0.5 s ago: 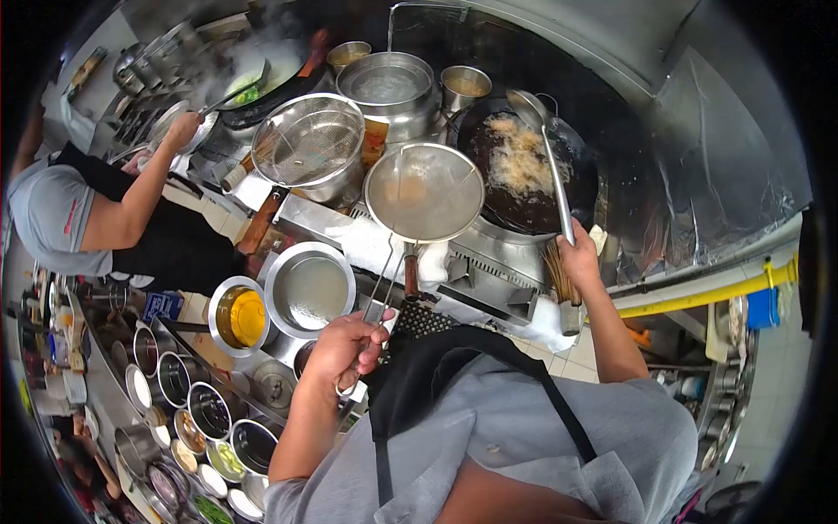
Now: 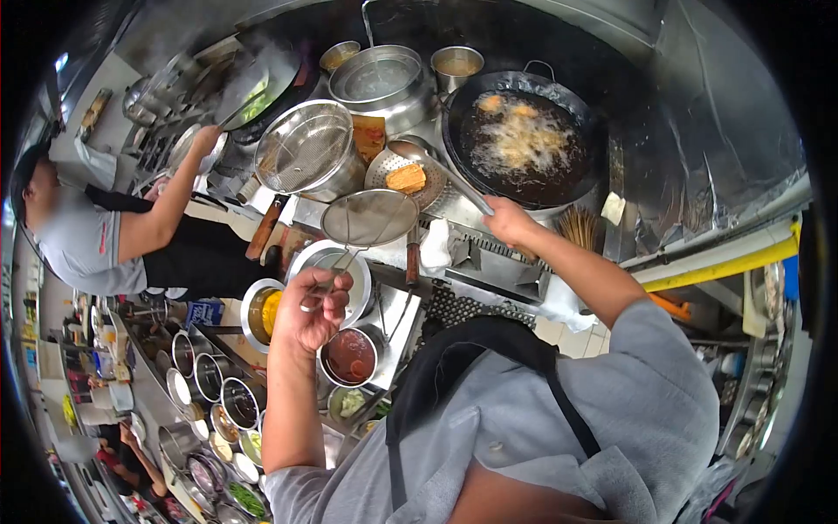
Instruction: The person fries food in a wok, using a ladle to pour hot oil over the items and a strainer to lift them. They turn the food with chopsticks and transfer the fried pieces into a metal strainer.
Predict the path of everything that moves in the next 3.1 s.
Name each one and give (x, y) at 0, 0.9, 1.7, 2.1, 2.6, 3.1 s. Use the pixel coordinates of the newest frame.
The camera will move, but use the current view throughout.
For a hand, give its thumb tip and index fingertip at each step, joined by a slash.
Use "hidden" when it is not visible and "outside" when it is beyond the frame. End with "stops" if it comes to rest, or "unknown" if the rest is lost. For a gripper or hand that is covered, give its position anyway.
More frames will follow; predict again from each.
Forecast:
long-handled fine mesh strainer: (369, 219) (403, 204) (412, 201) (396, 190) (395, 193) (422, 177)
metal ladle with wooden handle: (452, 178) (458, 201) (483, 189) (468, 201) (464, 205) (578, 177)
golden fried block of food: (406, 178) (409, 187) (415, 153) (413, 174) (412, 174) (420, 144)
left hand: (323, 270)/(334, 281) (365, 110)/(359, 109) (321, 101)/(331, 111) (345, 299)/(357, 261) (373, 280)/(376, 289) (389, 288)/(390, 301)
right hand: (484, 217)/(484, 203) (473, 223)/(476, 230) (495, 208)/(511, 216) (483, 223)/(490, 226) (487, 254)/(485, 245) (590, 237)/(601, 206)

